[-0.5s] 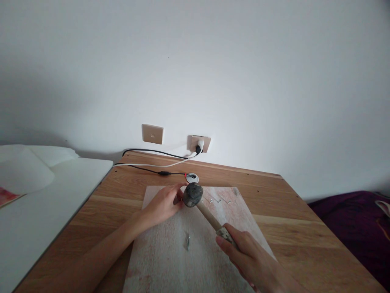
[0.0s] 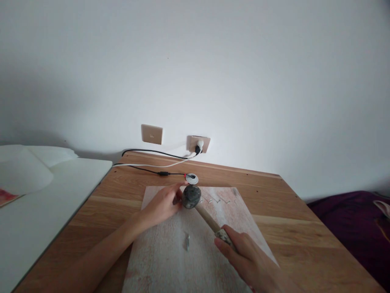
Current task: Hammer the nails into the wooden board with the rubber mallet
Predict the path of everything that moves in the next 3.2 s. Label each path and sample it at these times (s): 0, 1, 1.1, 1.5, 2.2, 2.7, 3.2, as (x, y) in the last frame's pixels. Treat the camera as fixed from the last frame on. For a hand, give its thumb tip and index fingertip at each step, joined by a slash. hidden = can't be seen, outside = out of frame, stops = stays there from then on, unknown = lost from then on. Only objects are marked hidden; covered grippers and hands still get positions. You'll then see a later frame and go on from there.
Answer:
left hand: (180, 202)/(190, 185) (179, 203)/(189, 188) (179, 203)/(189, 187) (180, 203)/(184, 202) (179, 202)/(182, 206) stops
right hand: (215, 237)/(221, 252) (216, 239)/(216, 234) (216, 238)/(216, 236) (214, 236)/(216, 243) (215, 236)/(220, 248) stops

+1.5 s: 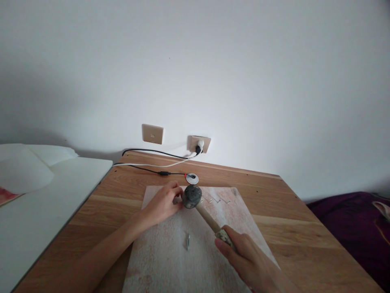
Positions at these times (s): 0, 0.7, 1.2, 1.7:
right hand: (215, 236)/(216, 243) (216, 236)/(220, 248) stops

